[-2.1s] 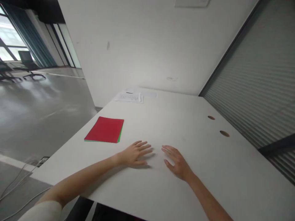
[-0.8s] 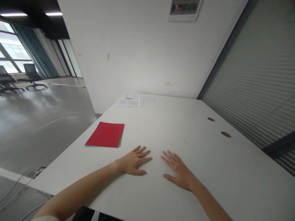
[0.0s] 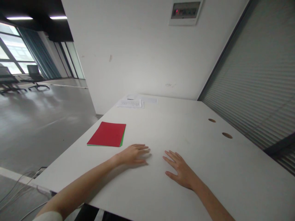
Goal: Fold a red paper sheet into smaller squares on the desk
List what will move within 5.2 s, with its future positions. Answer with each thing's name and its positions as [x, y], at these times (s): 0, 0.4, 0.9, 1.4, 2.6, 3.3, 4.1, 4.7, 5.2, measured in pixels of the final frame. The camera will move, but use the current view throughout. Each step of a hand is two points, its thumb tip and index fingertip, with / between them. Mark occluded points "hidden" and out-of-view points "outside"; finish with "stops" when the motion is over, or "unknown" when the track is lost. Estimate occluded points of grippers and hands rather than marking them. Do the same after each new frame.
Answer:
red paper sheet: [108, 134] [108, 134] [108, 134] [108, 134] [110, 132] [110, 130] [161, 153] [161, 152] [161, 154]
left hand: [146, 164]/[151, 153] [107, 129]/[102, 125] [117, 147]/[121, 141] [118, 142]/[119, 140] [110, 144]/[117, 138] [106, 133]/[110, 125] [150, 165]/[155, 150] [146, 154]/[147, 150] [145, 153]/[146, 150]
right hand: [166, 172]/[162, 157] [168, 167]/[165, 156] [166, 170]/[162, 159] [166, 169]/[163, 159] [167, 169]/[163, 159] [167, 166]/[164, 159] [167, 153]/[166, 150] [172, 152]/[171, 152] [172, 152]/[172, 152]

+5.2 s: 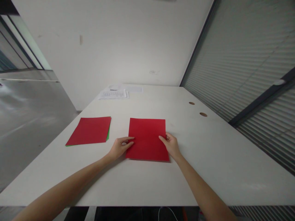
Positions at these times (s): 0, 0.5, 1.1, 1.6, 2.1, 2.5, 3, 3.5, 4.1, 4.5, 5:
left hand: [133, 142]/[134, 138] [134, 143]/[135, 140] [131, 140]/[133, 137] [136, 150]/[137, 145] [138, 155]/[142, 147] [139, 155]/[140, 151] [137, 148]/[140, 146] [134, 146]/[134, 146] [137, 145]/[139, 140] [134, 142]/[136, 139] [135, 142]/[137, 140]
right hand: [159, 136]/[158, 136] [158, 137]/[160, 132] [159, 137]/[160, 129] [149, 155]/[147, 144] [150, 151]/[147, 143] [151, 163]/[147, 147] [158, 148]/[153, 148] [159, 142]/[155, 141] [161, 137]/[162, 135] stops

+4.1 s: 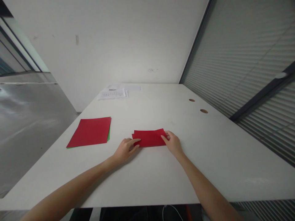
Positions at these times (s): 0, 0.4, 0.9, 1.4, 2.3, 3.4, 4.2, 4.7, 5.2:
red paper sheet: [149, 139] [150, 139] [150, 138] [150, 138] [147, 131] [148, 133] [152, 128] stops
left hand: [138, 145]/[140, 140] [135, 141]/[137, 138] [136, 142]/[138, 139] [139, 135]/[135, 128] [136, 128]/[135, 124] [138, 126]/[136, 122] [135, 121]/[137, 124] stops
right hand: [162, 135]/[163, 133] [163, 137]/[163, 130] [164, 136]/[162, 132] [164, 136]/[162, 131] [158, 126]/[163, 122] [160, 126]/[160, 128] [169, 123]/[168, 125] stops

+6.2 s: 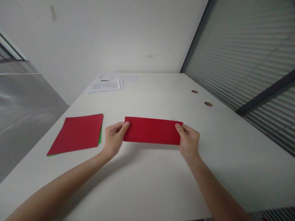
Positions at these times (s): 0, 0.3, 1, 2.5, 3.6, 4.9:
red paper sheet: [153, 131] [151, 130] [149, 138] [150, 141] stops
left hand: [128, 122]/[131, 126] [129, 123]/[129, 130] [134, 133]/[131, 137] [154, 164]/[152, 147] [143, 147]/[147, 139] [141, 145]/[145, 137]
right hand: [175, 124]/[174, 128] [170, 125]/[170, 131] [163, 131]/[164, 134] [163, 132]/[165, 134] [157, 152]/[152, 143] [157, 152]/[152, 142]

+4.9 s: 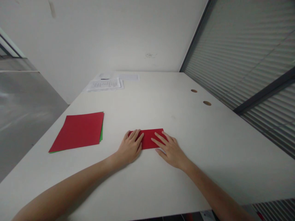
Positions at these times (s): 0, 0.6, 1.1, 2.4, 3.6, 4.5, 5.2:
left hand: [141, 143]/[145, 134] [153, 163]/[152, 143] [152, 165]/[152, 143] [153, 168]/[156, 144] [138, 170]/[143, 147] stops
right hand: [157, 149]/[151, 139] [156, 149]/[152, 139] [157, 149]/[152, 139] [153, 162]/[153, 145] [149, 165]/[150, 147] [137, 169]/[140, 148] [166, 158]/[166, 148]

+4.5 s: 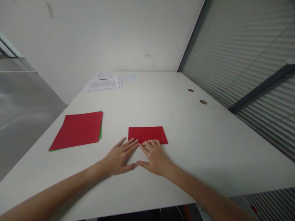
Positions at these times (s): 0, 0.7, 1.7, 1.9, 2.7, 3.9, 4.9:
red paper sheet: [147, 135] [147, 135] [147, 136] [147, 135] [149, 133] [149, 136] [152, 145]
left hand: [136, 164]/[141, 143] [136, 164]/[141, 143] [136, 165]/[141, 144] [136, 164]/[142, 144] [145, 136]/[144, 132] [143, 131]/[147, 126] [144, 139]/[143, 144]
right hand: [135, 164]/[139, 145] [163, 153]/[164, 144] [165, 152]/[164, 145] [152, 157]/[152, 144] [150, 150]/[150, 144] [160, 131]/[160, 131] [153, 139]/[149, 132]

